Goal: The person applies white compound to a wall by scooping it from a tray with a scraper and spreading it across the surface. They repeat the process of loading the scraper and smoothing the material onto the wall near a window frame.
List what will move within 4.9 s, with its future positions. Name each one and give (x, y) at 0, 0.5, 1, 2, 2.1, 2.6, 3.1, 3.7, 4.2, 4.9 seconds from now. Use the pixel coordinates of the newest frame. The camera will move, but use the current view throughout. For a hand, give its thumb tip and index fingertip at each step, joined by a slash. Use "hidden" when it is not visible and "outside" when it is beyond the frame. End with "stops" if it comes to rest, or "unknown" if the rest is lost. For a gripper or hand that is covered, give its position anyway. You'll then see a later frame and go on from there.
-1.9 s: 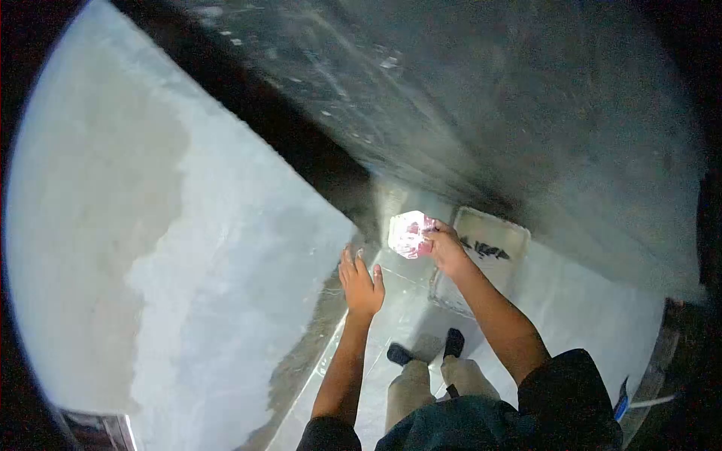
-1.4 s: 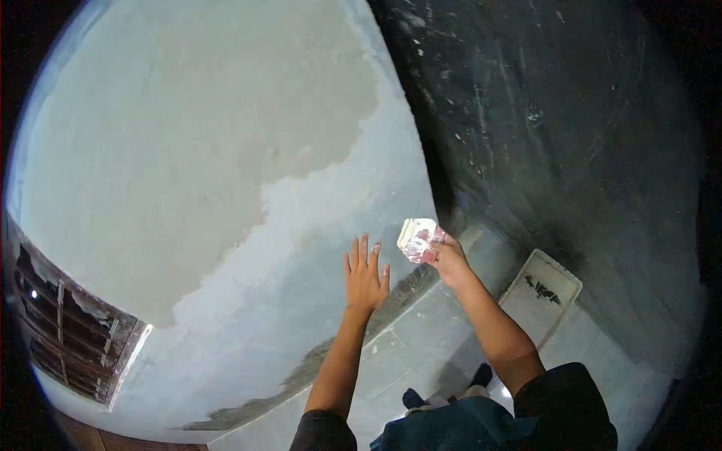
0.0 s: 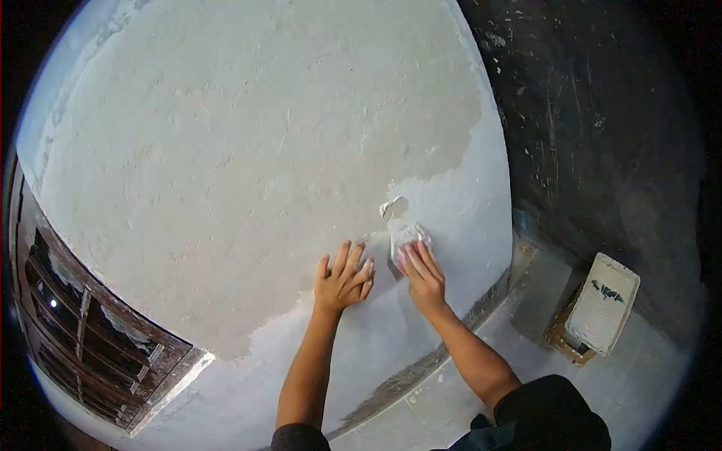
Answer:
red scraper coated in white compound: (407, 240) (446, 196) (430, 201) (440, 159) (394, 195) (431, 173) (436, 174) (436, 168) (391, 203) (431, 179)
left hand: (369, 272)/(369, 259) (374, 260)/(380, 250) stops
right hand: (414, 267)/(405, 254) (459, 205)/(479, 169) (434, 202)/(446, 181) (433, 168)/(438, 149) (402, 199)/(400, 177) (434, 176)/(445, 159) (423, 186)/(429, 165) (439, 171)/(450, 154) (408, 198)/(415, 177) (415, 188)/(425, 167)

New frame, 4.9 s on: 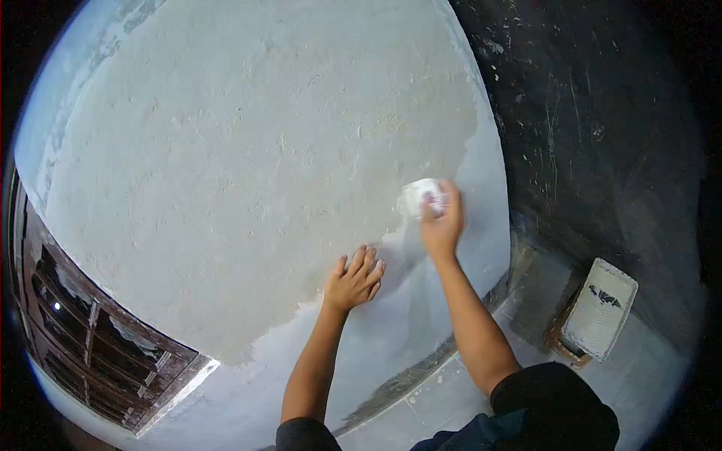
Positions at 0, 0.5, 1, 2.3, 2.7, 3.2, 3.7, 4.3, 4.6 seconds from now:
red scraper coated in white compound: (424, 197) (393, 211) (395, 222) (571, 248) (621, 270) (623, 284) (598, 281) (593, 275) (593, 278)
left hand: (375, 277)/(377, 262) (374, 274)/(375, 259) (376, 278)/(377, 264) (539, 281)/(539, 263) (586, 295)/(588, 279) (589, 304)/(587, 291) (567, 315)/(554, 307) (565, 316)/(551, 317) (565, 315)/(552, 317)
right hand: (409, 206)/(419, 186) (397, 217)/(401, 196) (403, 223)/(413, 201) (577, 254)/(588, 237) (621, 275)/(627, 265) (625, 293)/(627, 281) (601, 291)/(599, 279) (594, 286)/(593, 273) (594, 288)/(592, 276)

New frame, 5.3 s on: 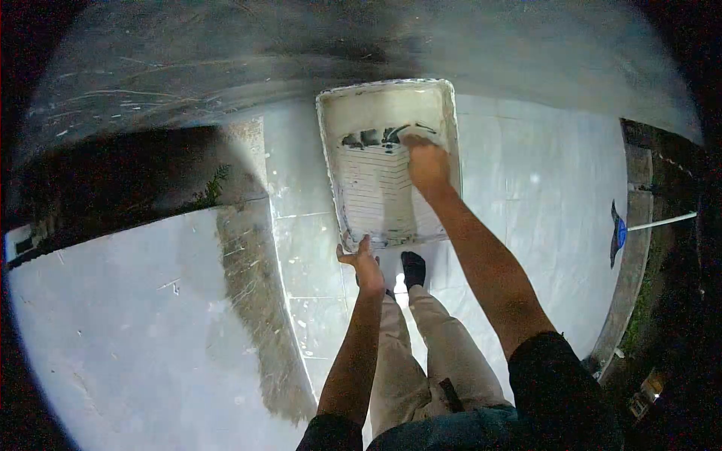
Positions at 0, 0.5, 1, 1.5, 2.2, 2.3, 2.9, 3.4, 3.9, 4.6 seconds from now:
red scraper coated in white compound: (415, 136) (427, 145) (360, 176) (339, 236) (163, 449) outside hidden hidden hidden hidden
left hand: (367, 239)/(341, 242) (361, 239)/(339, 242) (355, 246)/(331, 250) (298, 288)/(268, 276) outside outside unknown
right hand: (416, 155)/(405, 140) (426, 164)/(424, 146) (367, 185)/(360, 166) (356, 236)/(344, 210) outside/(149, 433) outside unknown

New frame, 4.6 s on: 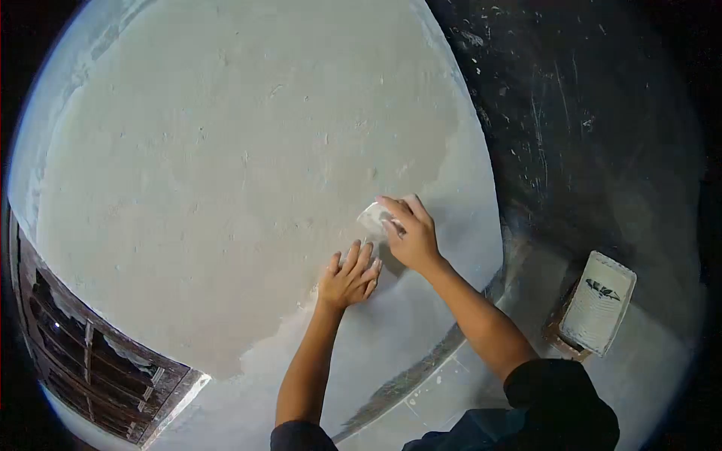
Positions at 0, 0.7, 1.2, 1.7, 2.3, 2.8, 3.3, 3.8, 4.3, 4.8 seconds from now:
red scraper coated in white compound: (378, 218) (433, 190) (398, 207) (383, 215) (406, 204) (395, 197) (448, 196) (542, 212) (627, 237) (642, 262)
left hand: (375, 273)/(377, 260) (378, 273)/(379, 261) (374, 273)/(373, 262) (375, 271)/(374, 258) (374, 275)/(373, 263) (374, 273)/(374, 261) (391, 283)/(393, 266) (503, 277)/(507, 256) (596, 258)/(595, 236) (603, 275)/(602, 256)
right hand: (404, 208)/(404, 188) (434, 195)/(442, 175) (409, 209)/(409, 190) (410, 205)/(413, 183) (411, 202)/(421, 180) (404, 197)/(410, 177) (455, 196)/(469, 175) (547, 219)/(560, 203) (631, 243)/(634, 231) (641, 267)/(642, 257)

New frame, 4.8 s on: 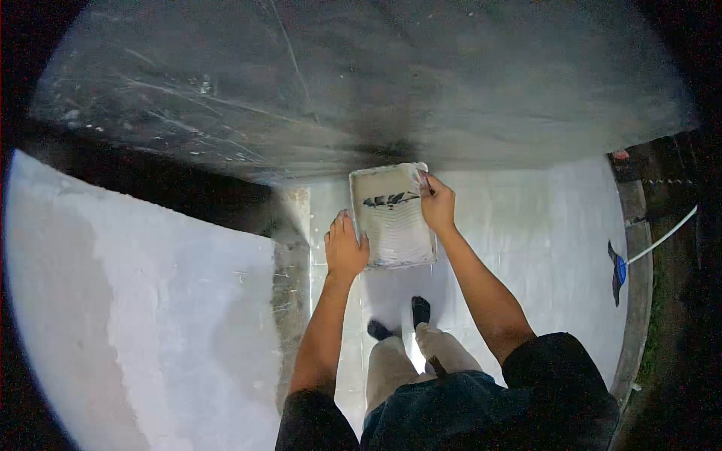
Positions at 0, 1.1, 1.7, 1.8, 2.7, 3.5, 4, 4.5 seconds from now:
red scraper coated in white compound: (422, 182) (403, 187) (405, 194) (404, 195) (396, 192) (353, 230) (261, 272) (179, 353)
left hand: (363, 236)/(347, 214) (364, 249)/(368, 256) (366, 252)/(370, 255) (366, 251)/(370, 254) (366, 253)/(370, 254) (332, 260)/(313, 256) (239, 320)/(215, 309) (178, 396)/(156, 384)
right hand: (425, 188)/(420, 173) (405, 202)/(399, 186) (402, 203)/(399, 192) (402, 204)/(399, 194) (397, 203)/(389, 194) (360, 228)/(354, 219) (271, 267)/(259, 256) (185, 351)/(172, 338)

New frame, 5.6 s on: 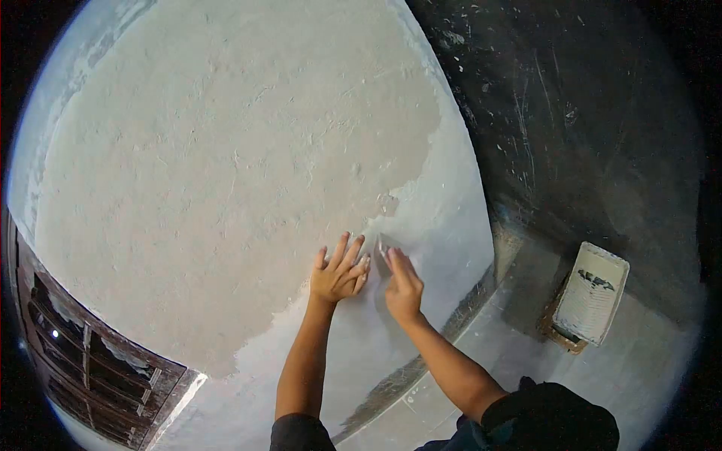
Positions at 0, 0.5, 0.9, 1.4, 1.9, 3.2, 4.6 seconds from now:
red scraper coated in white compound: (385, 250) (413, 203) (398, 195) (417, 195) (428, 189) (403, 194) (447, 192)
left hand: (365, 267)/(365, 257) (376, 263)/(381, 247) (376, 256)/(378, 243) (379, 260)/(379, 246) (377, 260)/(378, 244) (379, 261)/(379, 244) (381, 258)/(383, 239)
right hand: (392, 271)/(389, 250) (418, 205)/(425, 182) (407, 195)/(410, 176) (422, 194)/(427, 177) (423, 194)/(429, 176) (405, 200)/(407, 181) (457, 191)/(465, 170)

